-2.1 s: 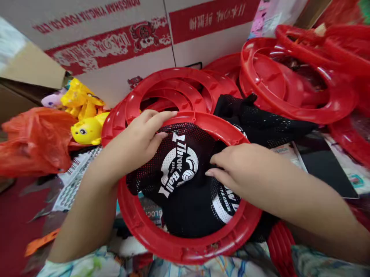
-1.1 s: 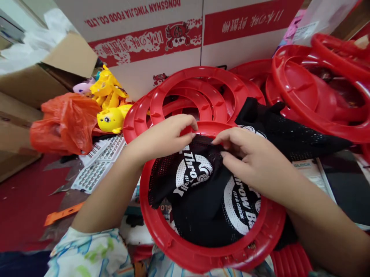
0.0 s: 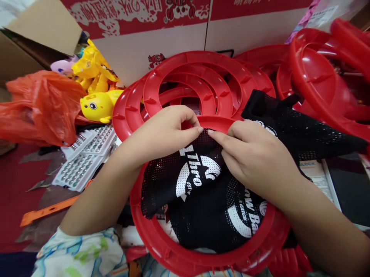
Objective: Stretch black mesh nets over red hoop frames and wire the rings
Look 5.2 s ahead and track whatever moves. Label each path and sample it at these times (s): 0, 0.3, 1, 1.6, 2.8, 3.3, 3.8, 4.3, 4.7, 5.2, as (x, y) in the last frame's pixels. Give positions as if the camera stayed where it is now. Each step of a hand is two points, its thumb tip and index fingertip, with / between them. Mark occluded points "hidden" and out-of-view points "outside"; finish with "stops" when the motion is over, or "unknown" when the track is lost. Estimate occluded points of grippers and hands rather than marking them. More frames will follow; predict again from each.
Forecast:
red plastic hoop frame: (209, 196) (209, 196) (213, 196) (220, 195) (223, 196) (226, 197) (226, 196) (225, 199) (222, 197) (212, 194)
black Throw Ball mesh net: (188, 171) (188, 169) (191, 171) (197, 172) (200, 172) (202, 174) (203, 175) (202, 175) (201, 175) (190, 173)
left hand: (201, 128)/(197, 133) (201, 127)/(196, 133) (200, 129)/(200, 134) (210, 134)/(223, 135) (209, 133)/(223, 131) (214, 138)/(217, 134) (208, 137)/(229, 131) (208, 139)/(234, 138) (205, 136)/(219, 113) (185, 130)/(195, 103)
right hand: (221, 141)/(210, 136) (221, 140)/(211, 135) (226, 141)/(213, 137) (244, 132)/(226, 134) (242, 131)/(231, 140) (247, 141)/(231, 145) (257, 135)/(244, 131) (258, 138)/(246, 133) (260, 139)/(253, 144) (225, 160)/(234, 159)

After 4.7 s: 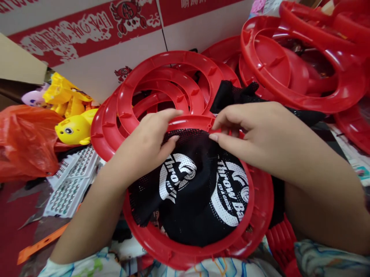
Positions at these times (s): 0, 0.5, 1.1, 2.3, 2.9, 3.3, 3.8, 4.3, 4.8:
red plastic hoop frame: (197, 191) (189, 190) (192, 196) (195, 191) (197, 191) (200, 189) (200, 189) (202, 191) (203, 192)
black Throw Ball mesh net: (175, 174) (166, 174) (175, 188) (177, 185) (180, 187) (182, 187) (182, 186) (183, 188) (185, 187)
left hand: (176, 136)/(183, 112) (155, 135)/(156, 108) (150, 146)/(147, 122) (180, 123)/(177, 129) (183, 134)/(191, 127) (183, 138)/(196, 130) (183, 138)/(198, 131) (186, 138)/(198, 132) (186, 140)/(202, 131)
right hand: (221, 129)/(217, 135) (198, 155)/(207, 152) (206, 134)/(191, 141) (204, 134)/(193, 130) (218, 130)/(202, 120) (220, 126)/(206, 120) (220, 123)/(207, 119) (232, 128)/(215, 125) (232, 129)/(218, 123)

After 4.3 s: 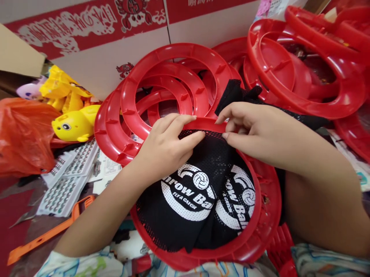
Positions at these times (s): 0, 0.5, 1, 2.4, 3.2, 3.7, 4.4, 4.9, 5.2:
red plastic hoop frame: (204, 194) (206, 195) (205, 196) (188, 187) (202, 200) (205, 196) (200, 192) stops
black Throw Ball mesh net: (185, 190) (187, 190) (188, 190) (168, 194) (191, 201) (190, 197) (192, 192) stops
left hand: (189, 140)/(201, 133) (188, 142)/(205, 133) (190, 142)/(209, 134) (150, 136)/(134, 105) (154, 150)/(144, 131) (187, 133)/(189, 132) (183, 120)/(179, 127) stops
right hand: (236, 131)/(219, 127) (236, 132)/(222, 126) (234, 135)/(225, 128) (197, 157)/(192, 156) (213, 142)/(208, 141) (207, 143)/(193, 142) (207, 131)/(200, 132) (208, 130)/(201, 131) (211, 132)/(202, 132)

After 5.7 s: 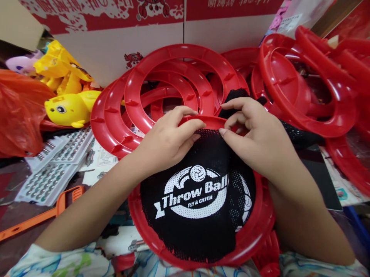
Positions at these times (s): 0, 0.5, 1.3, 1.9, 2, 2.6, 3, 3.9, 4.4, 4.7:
red plastic hoop frame: (201, 194) (200, 194) (202, 196) (192, 203) (191, 203) (194, 199) (197, 196) stops
black Throw Ball mesh net: (193, 193) (193, 193) (191, 194) (185, 203) (184, 202) (187, 202) (189, 200) (190, 196) stops
left hand: (196, 133)/(204, 126) (196, 138)/(208, 131) (193, 134)/(198, 119) (168, 140)/(167, 119) (170, 136)/(169, 117) (194, 137)/(194, 136) (192, 134)/(189, 137) (186, 125)/(182, 129) stops
right hand: (229, 129)/(219, 107) (227, 126)/(219, 105) (237, 130)/(234, 129) (208, 156)/(208, 160) (208, 155)/(205, 157) (215, 148)/(205, 149) (221, 144)/(205, 144) (212, 137)/(198, 130) (224, 131)/(209, 125) (225, 128)/(213, 120)

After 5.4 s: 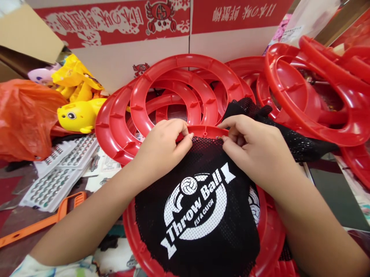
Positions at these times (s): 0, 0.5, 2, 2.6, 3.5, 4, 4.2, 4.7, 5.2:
left hand: (189, 134)/(185, 141) (187, 141)/(191, 125) (197, 142)/(195, 146) (191, 132)/(187, 137) (190, 136)/(188, 141) (195, 146)/(208, 135) (196, 148)/(209, 140) (197, 148)/(205, 140) (187, 142)/(194, 124)
right hand: (231, 137)/(219, 128) (234, 151)/(248, 168) (225, 155)/(206, 155) (223, 150)/(203, 143) (226, 138)/(217, 122) (225, 137)/(213, 126) (227, 137)/(214, 126) (233, 137)/(230, 144) (230, 193)/(241, 195)

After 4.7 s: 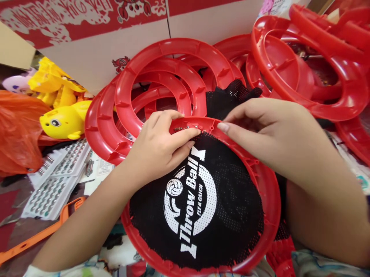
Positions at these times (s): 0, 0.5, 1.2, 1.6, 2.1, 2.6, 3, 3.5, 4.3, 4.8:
red plastic hoop frame: (199, 197) (193, 195) (207, 198) (205, 196) (202, 195) stops
black Throw Ball mesh net: (194, 200) (188, 198) (207, 200) (207, 198) (204, 195) (203, 195) (202, 194) (201, 192) (201, 193) (198, 198)
left hand: (189, 139)/(197, 129) (177, 134)/(181, 113) (181, 137)/(181, 132) (183, 130)/(180, 136) (179, 124)/(175, 130) (177, 128)/(174, 133) (174, 130)/(174, 134) (175, 127)/(174, 133) (174, 128)/(173, 133) (161, 135)/(158, 139)
right hand: (223, 123)/(221, 130) (225, 180)/(237, 181) (214, 144)/(222, 149) (215, 134)/(214, 137) (211, 126)/(213, 130) (208, 128)/(212, 132) (208, 124)/(211, 133) (206, 118)/(210, 127) (203, 119)/(206, 128) (235, 134)/(236, 139)

